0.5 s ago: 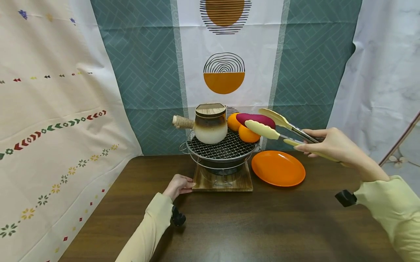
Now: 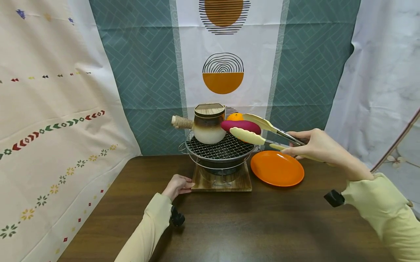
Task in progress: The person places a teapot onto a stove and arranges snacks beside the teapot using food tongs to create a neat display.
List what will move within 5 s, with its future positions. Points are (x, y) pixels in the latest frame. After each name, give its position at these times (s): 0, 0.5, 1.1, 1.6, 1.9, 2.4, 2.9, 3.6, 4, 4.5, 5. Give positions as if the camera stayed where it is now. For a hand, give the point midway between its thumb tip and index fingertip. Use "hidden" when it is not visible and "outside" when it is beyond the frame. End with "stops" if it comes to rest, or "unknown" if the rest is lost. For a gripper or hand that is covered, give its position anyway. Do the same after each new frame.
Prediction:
metal food tongs with pale yellow tips: (273, 138) (261, 143) (256, 150) (253, 149) (253, 150) (252, 150) (252, 149) (257, 140) (266, 136) (273, 134) (284, 132)
purple sweet potato: (241, 127) (230, 135) (224, 143) (222, 144) stops
right hand: (283, 143) (273, 148) (264, 155) (260, 155) (260, 155) (259, 155) (259, 154) (266, 144) (274, 140) (279, 141) (286, 142)

